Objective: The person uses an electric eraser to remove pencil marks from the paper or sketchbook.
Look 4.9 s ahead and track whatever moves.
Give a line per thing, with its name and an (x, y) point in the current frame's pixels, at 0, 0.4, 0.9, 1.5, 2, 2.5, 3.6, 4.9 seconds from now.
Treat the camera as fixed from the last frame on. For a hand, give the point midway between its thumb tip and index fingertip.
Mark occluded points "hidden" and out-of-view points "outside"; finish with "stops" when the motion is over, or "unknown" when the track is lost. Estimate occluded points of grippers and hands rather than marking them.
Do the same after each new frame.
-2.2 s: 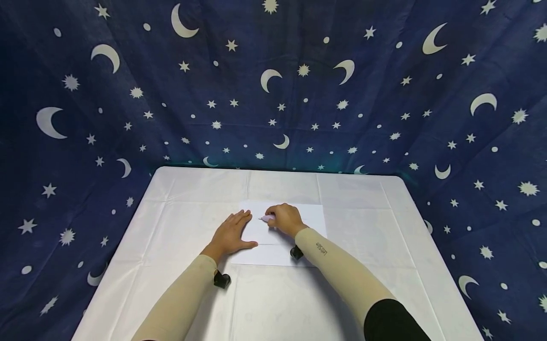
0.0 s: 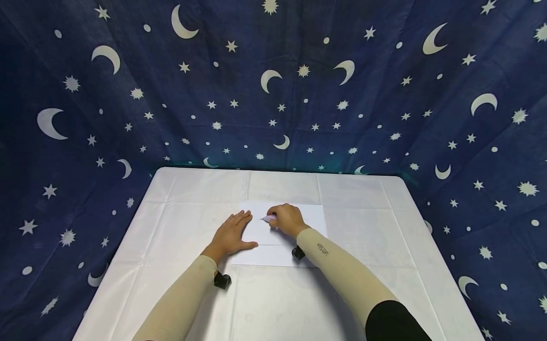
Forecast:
light purple electric eraser: (269, 219) (266, 219) (271, 219) (269, 218) (276, 218) (269, 219) (316, 219) hidden
right hand: (269, 219) (267, 220) (271, 219) (269, 220) (276, 220) (269, 220) (317, 220) unknown

